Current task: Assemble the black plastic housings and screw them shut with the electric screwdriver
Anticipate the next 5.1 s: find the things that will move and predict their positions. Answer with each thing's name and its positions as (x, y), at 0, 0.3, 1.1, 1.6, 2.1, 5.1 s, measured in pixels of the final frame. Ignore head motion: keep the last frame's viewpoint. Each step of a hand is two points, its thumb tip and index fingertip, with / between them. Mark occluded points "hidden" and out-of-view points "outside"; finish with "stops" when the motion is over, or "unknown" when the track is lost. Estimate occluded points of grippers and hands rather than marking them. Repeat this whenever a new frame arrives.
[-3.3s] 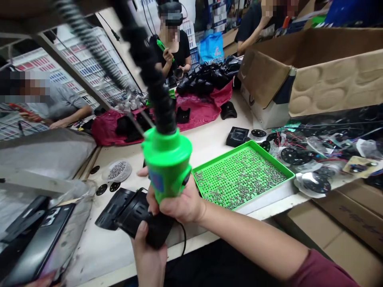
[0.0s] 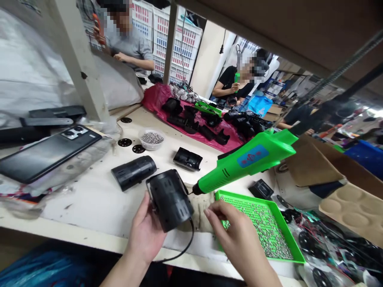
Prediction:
black housing half with power cord: (169, 207) (177, 215) (181, 216) (177, 206) (171, 208) hidden
black housing cover with bracket: (171, 198) (181, 204) (190, 206) (201, 197) (207, 184) (200, 175)
left hand: (153, 194)/(161, 188) (157, 190)/(179, 189) (166, 186)/(178, 185) (159, 185)/(181, 186) (156, 185)/(180, 188) unknown
right hand: (205, 208)/(205, 217) (176, 223)/(194, 182) (185, 219)/(201, 184) (200, 201)/(199, 183) (213, 181)/(203, 181) (251, 195)/(232, 177)

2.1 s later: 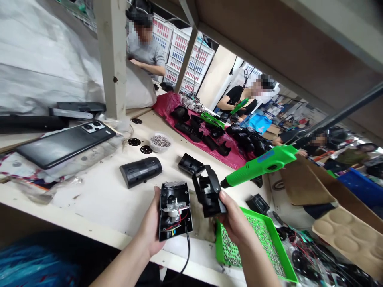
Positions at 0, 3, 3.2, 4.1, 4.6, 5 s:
black housing half with power cord: (175, 210) hidden (172, 213) (177, 209) (183, 203) (181, 203)
black housing cover with bracket: (209, 192) (202, 182) stops
motor module with perforated disc and wires: (174, 212) hidden (172, 213) (176, 211) (185, 203) (183, 203)
right hand: (219, 189)/(207, 188) (256, 204)/(238, 186) (206, 219)/(202, 213) (202, 209)/(197, 206) (195, 225)/(197, 230) (182, 241)/(189, 260)

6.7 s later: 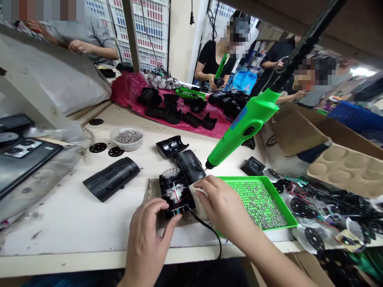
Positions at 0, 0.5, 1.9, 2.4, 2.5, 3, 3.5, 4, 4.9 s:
black housing half with power cord: (177, 194) (175, 192) (176, 194) (176, 194) (176, 194) (176, 194) (177, 195) (171, 199) (168, 199)
motor module with perforated disc and wires: (175, 194) (175, 195) (173, 196) (164, 193) (168, 195) (177, 201) (199, 196) (186, 192) (172, 199)
left hand: (176, 213)/(169, 202) (173, 213)/(181, 207) (175, 202)/(172, 186) (159, 199)/(153, 186) (162, 199)/(155, 186) unknown
right hand: (198, 192)/(192, 190) (187, 187)/(187, 191) (187, 198)/(188, 197) (181, 209)/(186, 196) (178, 215)/(186, 195) (195, 205)/(191, 201) (214, 194)/(214, 199) (195, 189)/(196, 190) (178, 194)/(178, 197)

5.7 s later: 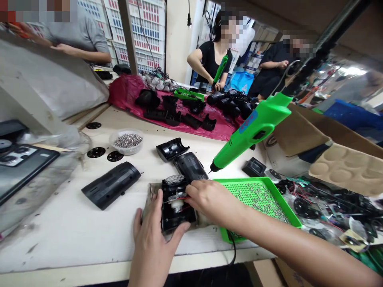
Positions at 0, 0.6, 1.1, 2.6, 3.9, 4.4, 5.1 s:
right hand: (189, 196)/(190, 199) (187, 198)/(189, 201) (185, 199)/(189, 200) (211, 207)/(208, 210) (191, 229)/(182, 209) (207, 206)/(199, 205) (193, 196)/(189, 198)

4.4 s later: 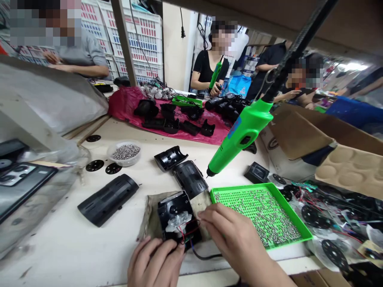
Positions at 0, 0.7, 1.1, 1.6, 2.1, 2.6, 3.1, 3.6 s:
left hand: (172, 251)/(180, 248) (174, 252)/(185, 248) (176, 250)/(182, 244) (180, 246)/(185, 241) (185, 242)/(187, 238) (182, 242)/(186, 238) (184, 243)/(187, 238) (185, 245)/(188, 240)
right hand: (206, 221)/(197, 219) (191, 209)/(187, 211) (195, 251)/(198, 236) (204, 218)/(200, 224) (215, 237)/(202, 216) (212, 221)/(208, 228) (212, 228)/(201, 221) (204, 230)/(200, 237)

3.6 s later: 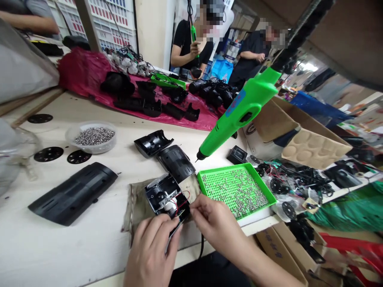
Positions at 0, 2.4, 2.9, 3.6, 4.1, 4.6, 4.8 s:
right hand: (194, 210)/(191, 217) (185, 211)/(185, 206) unknown

